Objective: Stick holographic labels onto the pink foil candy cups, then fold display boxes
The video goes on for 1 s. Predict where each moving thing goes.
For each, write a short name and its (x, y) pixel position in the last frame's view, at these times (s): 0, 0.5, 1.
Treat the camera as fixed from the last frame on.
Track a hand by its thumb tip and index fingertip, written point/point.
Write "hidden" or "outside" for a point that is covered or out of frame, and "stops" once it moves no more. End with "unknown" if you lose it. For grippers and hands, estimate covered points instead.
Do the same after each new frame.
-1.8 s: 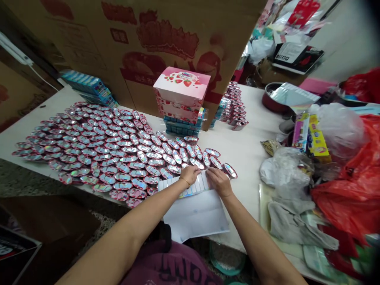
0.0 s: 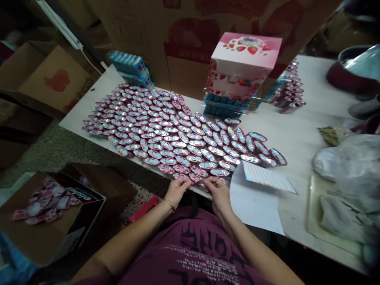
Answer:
small holographic label: (198, 183) (167, 169) (166, 169)
left hand: (191, 180)/(192, 183) (162, 167)/(162, 169) (162, 167)/(162, 168)
right hand: (205, 180)/(206, 181) (172, 170)/(172, 173) (172, 171)/(170, 172)

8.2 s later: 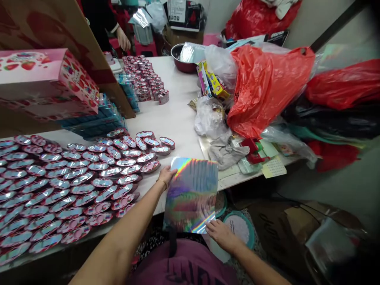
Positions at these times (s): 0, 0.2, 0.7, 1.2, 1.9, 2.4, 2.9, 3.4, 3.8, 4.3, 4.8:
stack of holographic label sheets: (191, 195) (194, 193) (192, 183) (182, 216) outside outside outside outside (168, 270) outside (177, 256)
left hand: (179, 169)/(176, 167) (183, 165)/(180, 165) (186, 170)/(182, 163) (171, 199)/(172, 189) outside/(150, 261) outside outside outside outside/(137, 283) outside/(171, 265) (155, 265)/(143, 270)

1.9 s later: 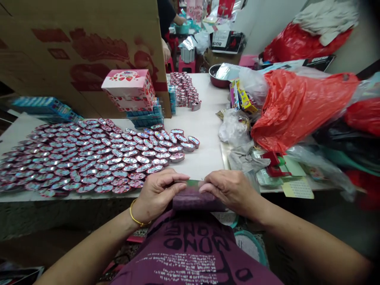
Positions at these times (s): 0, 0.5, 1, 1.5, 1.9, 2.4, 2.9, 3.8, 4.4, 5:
stack of holographic label sheets: (196, 196) (197, 206) (195, 205) (200, 195) (197, 187) (208, 198) (199, 189) (201, 192) (196, 185) (212, 183)
left hand: (186, 185)/(191, 181) (190, 201)/(196, 197) (189, 201)/(191, 203) (194, 188)/(192, 189) (187, 181)/(185, 185) (205, 185)/(201, 185) (196, 178)/(186, 184) (209, 181)/(199, 187) (202, 174)/(192, 181) (229, 160)/(224, 163)
right hand: (201, 191)/(208, 189) (205, 209)/(219, 207) (204, 204)/(219, 205) (203, 198)/(212, 186) (211, 192)/(225, 182) (208, 192)/(221, 189) (214, 187)/(224, 179) (221, 189)/(230, 185) (231, 177)/(227, 167) (257, 169)/(256, 168)

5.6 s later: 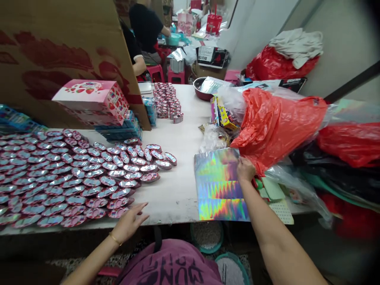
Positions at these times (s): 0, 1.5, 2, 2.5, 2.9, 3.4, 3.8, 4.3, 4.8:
stack of holographic label sheets: (221, 186) hidden hidden hidden (223, 233) (223, 233) (226, 189) (192, 177) (192, 177)
single holographic label sheet: hidden hidden hidden hidden (224, 171) (209, 178) (161, 200) (78, 254) outside
left hand: (149, 213)/(151, 203) (157, 225)/(158, 216) (144, 236)/(141, 222) (138, 231)/(138, 220) (162, 208)/(160, 196) (180, 173)/(180, 174) (141, 179)/(146, 184) (82, 243)/(97, 234) outside

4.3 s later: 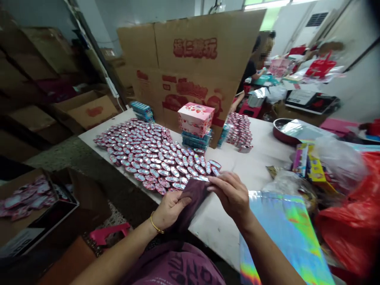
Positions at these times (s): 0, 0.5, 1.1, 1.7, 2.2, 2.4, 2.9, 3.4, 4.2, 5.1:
single holographic label sheet: (189, 204) (128, 211) (144, 207) (242, 236) (235, 232) (234, 231) (217, 225) (220, 221) (220, 221) (223, 228)
small holographic label: hidden hidden hidden hidden hidden hidden (212, 194) (206, 188) stops
left hand: (190, 200)/(193, 200) (110, 203)/(114, 205) (120, 185)/(123, 187) (215, 205)/(215, 207) (210, 201)/(209, 205) (206, 200)/(206, 205) (200, 191)/(203, 192) (200, 185)/(199, 188) (199, 192)/(199, 189) (199, 197)/(199, 198)
right hand: (207, 190)/(204, 181) (132, 217)/(129, 203) (159, 210)/(167, 219) (239, 198)/(239, 195) (213, 209)/(208, 203) (210, 207)/(207, 205) (217, 192)/(217, 194) (213, 187)/(213, 189) (215, 191)/(216, 192) (208, 201)/(206, 201)

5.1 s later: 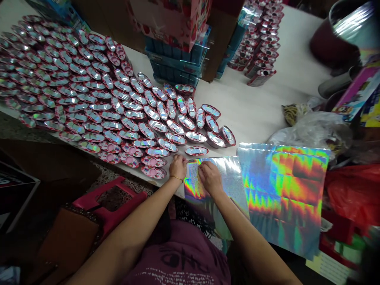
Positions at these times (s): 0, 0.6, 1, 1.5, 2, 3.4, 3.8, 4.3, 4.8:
small holographic label: hidden hidden (205, 182) (166, 175) (155, 163) stops
left hand: (186, 161)/(186, 161) (187, 160)/(187, 162) (184, 164)/(188, 164) (155, 174)/(158, 175) (145, 161)/(146, 163) (191, 162)/(191, 163) stops
right hand: (198, 168)/(195, 166) (195, 168)/(192, 168) (210, 184)/(210, 188) (170, 176)/(173, 178) (159, 163)/(161, 166) (201, 167)/(195, 161) (200, 167)/(196, 159) (201, 171)/(196, 160) (208, 176)/(207, 178)

